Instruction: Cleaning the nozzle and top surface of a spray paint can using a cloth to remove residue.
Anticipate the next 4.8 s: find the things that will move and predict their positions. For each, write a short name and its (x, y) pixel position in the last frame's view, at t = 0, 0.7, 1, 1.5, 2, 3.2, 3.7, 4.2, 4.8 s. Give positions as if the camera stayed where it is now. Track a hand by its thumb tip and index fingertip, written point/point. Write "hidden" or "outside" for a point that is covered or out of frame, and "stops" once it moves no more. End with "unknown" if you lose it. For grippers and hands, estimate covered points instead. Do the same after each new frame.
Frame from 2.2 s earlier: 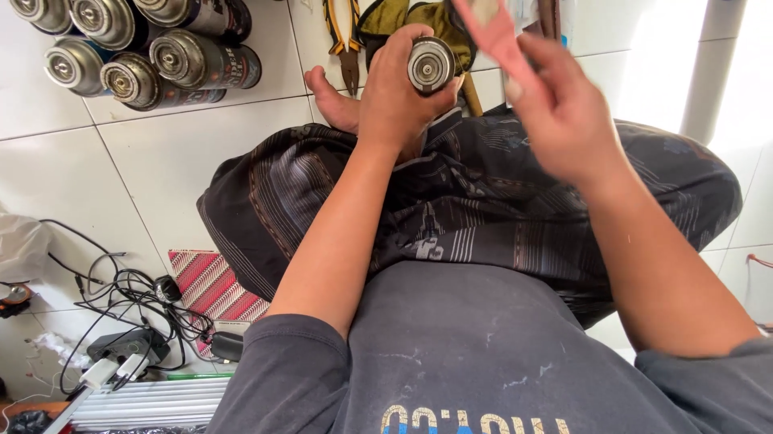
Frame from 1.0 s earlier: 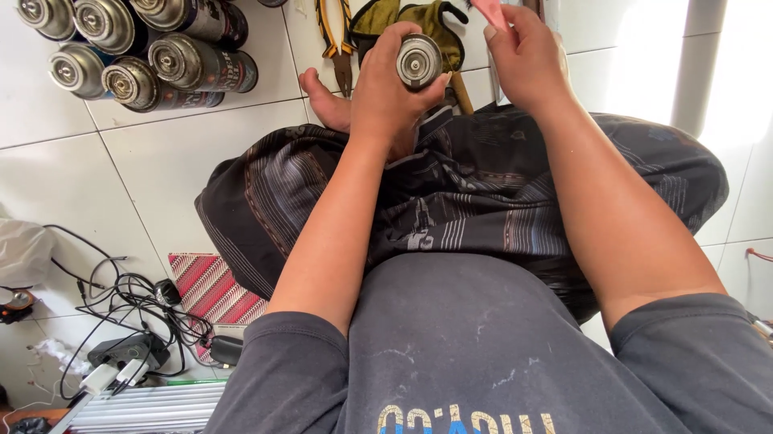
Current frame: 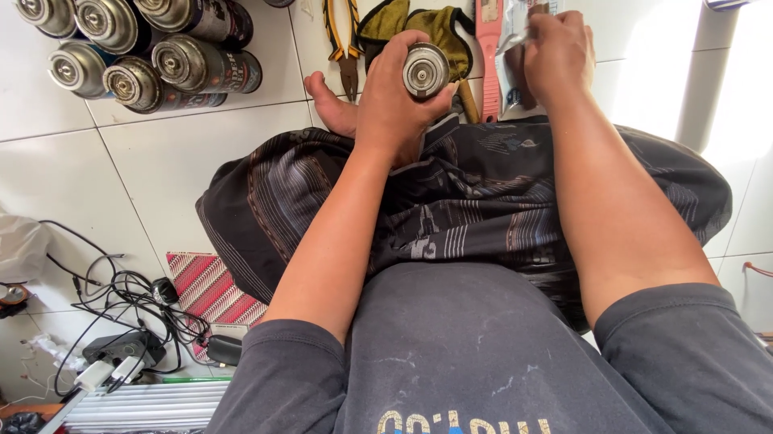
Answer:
folded brown sandpaper strip: (537, 11) (510, 45) (512, 69) (510, 80) (489, 75) (449, 74) (457, 80) (460, 96) (455, 89)
left hand: (450, 88)/(428, 45) (449, 88)/(428, 43) (465, 94)/(442, 51) (454, 90)/(429, 47) (449, 92)/(426, 49) (454, 93)/(430, 50) (450, 92)/(430, 49) (442, 88)/(430, 50) (439, 88)/(431, 50)
right hand: (534, 41)/(532, 21) (501, 44)/(518, 31) (505, 66)/(504, 40) (508, 76)/(498, 36) (479, 81)/(482, 66) (452, 79)/(434, 67) (457, 85)/(435, 69) (455, 102)/(440, 76) (451, 97)/(438, 67)

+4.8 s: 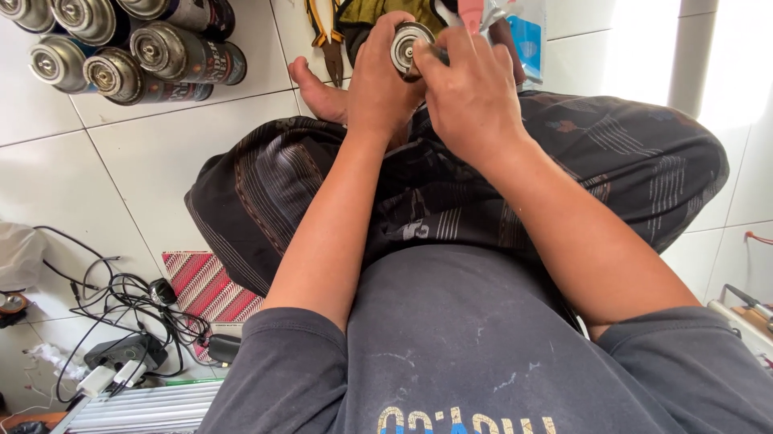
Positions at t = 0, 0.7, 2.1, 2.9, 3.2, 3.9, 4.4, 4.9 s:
folded brown sandpaper strip: (437, 55) (430, 44) (416, 50) (461, 26) (436, 19) (417, 22) (421, 24) (433, 27)
left hand: (425, 66)/(414, 27) (437, 72)/(412, 26) (412, 62)/(411, 26) (440, 71)/(414, 29) (438, 75)/(412, 27) (438, 75)/(409, 17) (440, 74)/(410, 19) (434, 77)/(410, 22)
right hand: (437, 74)/(422, 43) (430, 59)/(416, 40) (417, 72)/(414, 66) (447, 42)/(464, 53) (430, 37)/(427, 32) (425, 28)/(443, 50) (435, 29)/(442, 59) (451, 44)/(443, 58)

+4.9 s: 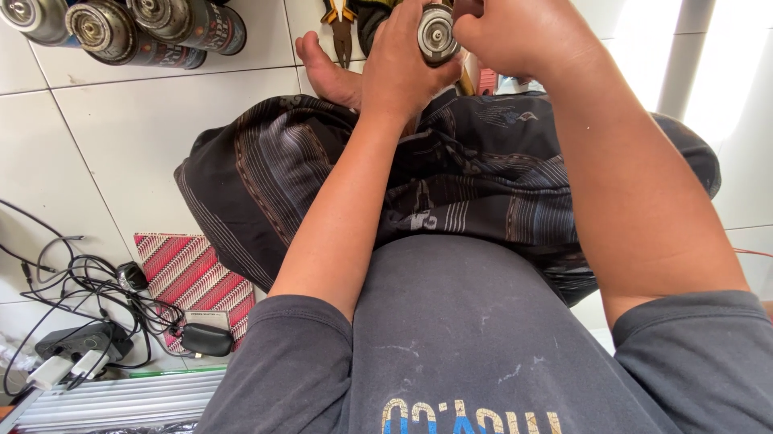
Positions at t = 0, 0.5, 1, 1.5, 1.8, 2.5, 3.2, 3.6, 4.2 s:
folded brown sandpaper strip: (466, 8) (458, 6) (448, 35) (455, 53) (456, 57) (455, 59) (452, 51) (459, 43) (452, 51)
left hand: (453, 64)/(435, 2) (465, 55)/outside (453, 59)/(435, 3) (452, 63)/outside (439, 58)/outside (435, 62)/outside (439, 74)/(438, 0) (460, 65)/(436, 0) (441, 70)/(437, 3)
right hand: (482, 29)/(472, 43) (456, 25)/(460, 36) (450, 26)/(442, 34) (444, 27)/(448, 45) (442, 29)/(427, 4) (446, 31)/(431, 2) (456, 52)/(455, 65) (471, 55)/(470, 69) (455, 49)/(459, 60)

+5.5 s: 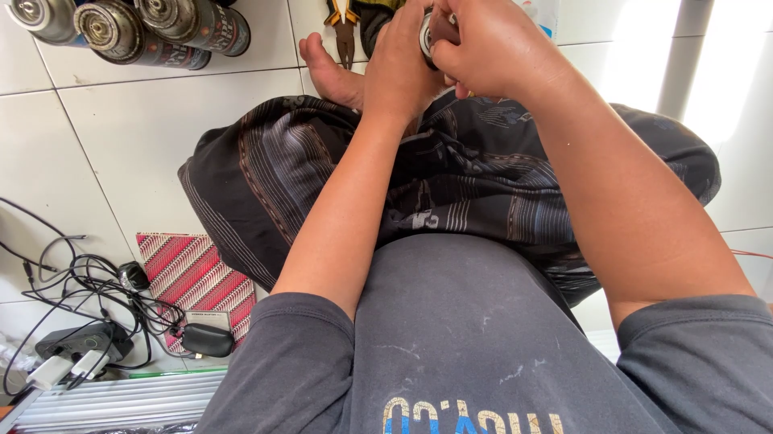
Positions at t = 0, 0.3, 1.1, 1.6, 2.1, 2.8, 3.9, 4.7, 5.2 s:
folded brown sandpaper strip: (443, 29) (443, 29) (446, 33) (459, 49) (461, 51) (472, 52) (471, 19) (470, 32) (457, 26)
left hand: (449, 79)/(440, 0) (451, 74)/outside (458, 62)/outside (461, 55)/(438, 1) (444, 52)/(438, 9) (453, 58)/(439, 3) (461, 53)/(441, 2) (451, 57)/(441, 4) (452, 61)/(445, 4)
right hand: (457, 49)/(453, 51) (448, 48)/(456, 51) (443, 36)/(427, 23) (456, 61)/(450, 39) (452, 59)/(450, 39) (464, 68)/(455, 41) (466, 38)/(451, 14) (459, 48)/(450, 27) (468, 37)/(447, 13)

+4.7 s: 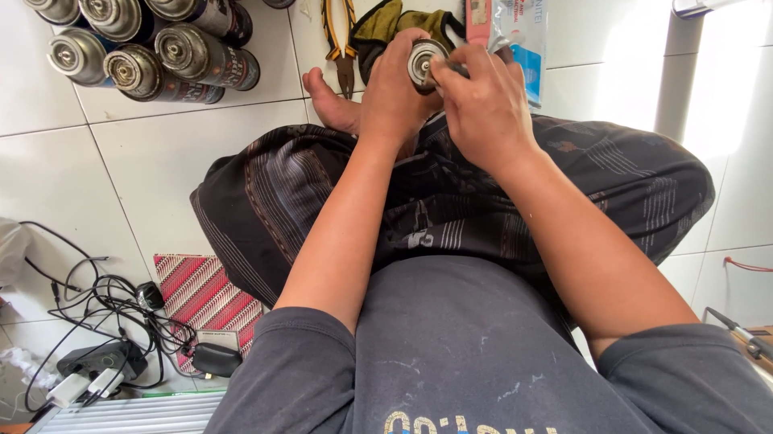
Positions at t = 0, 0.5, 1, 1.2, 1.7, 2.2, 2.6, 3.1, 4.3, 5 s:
spray can with metal valve top: (424, 65) (426, 66) (422, 71) (425, 76) (417, 74) (418, 80) stops
folded brown sandpaper strip: (454, 68) (443, 62) (476, 58) (468, 81) (439, 91) (426, 83) (428, 82) (431, 87) (454, 67) (453, 78)
left hand: (441, 90)/(428, 44) (442, 93)/(432, 44) (438, 98)/(417, 42) (445, 95)/(422, 49) (433, 100)/(424, 53) (435, 105)/(425, 64) (440, 102)/(426, 60) (435, 106)/(428, 64) (444, 94)/(415, 57) (441, 101)/(421, 60)
right hand: (445, 82)/(436, 64) (454, 72)/(434, 52) (469, 63)/(461, 45) (453, 87)/(452, 67) (441, 94)/(431, 80) (455, 79)/(432, 78) (443, 84)/(434, 79) (449, 77)/(434, 80) (446, 72)/(447, 71) (451, 69)/(445, 65)

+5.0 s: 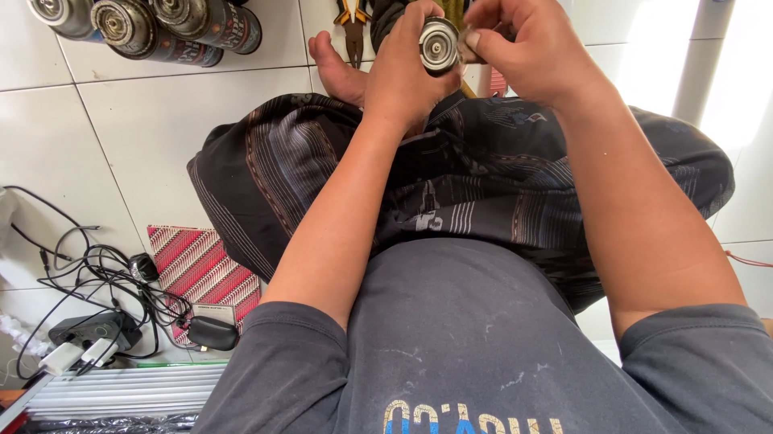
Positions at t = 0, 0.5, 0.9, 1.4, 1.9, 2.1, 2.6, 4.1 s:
spray can with metal valve top: (438, 47) (446, 51) (446, 55) (456, 57) (460, 59) (465, 60) (464, 58) (447, 52)
folded brown sandpaper strip: (473, 46) (472, 60) (465, 62) (476, 50) hidden hidden hidden hidden
left hand: (457, 72)/(439, 24) (458, 81)/(450, 30) (457, 82)/(451, 34) (465, 93)/(459, 40) (470, 96)/(462, 38) (487, 97)/(464, 39) (479, 91)/(475, 36) (452, 88)/(456, 31)
right hand: (472, 35)/(466, 30) (473, 52)/(479, 61) (481, 54)/(474, 62) (494, 53)/(510, 76) (495, 63)/(500, 84) (492, 69)/(499, 74) (493, 28)/(503, 41) (473, 40)/(482, 46)

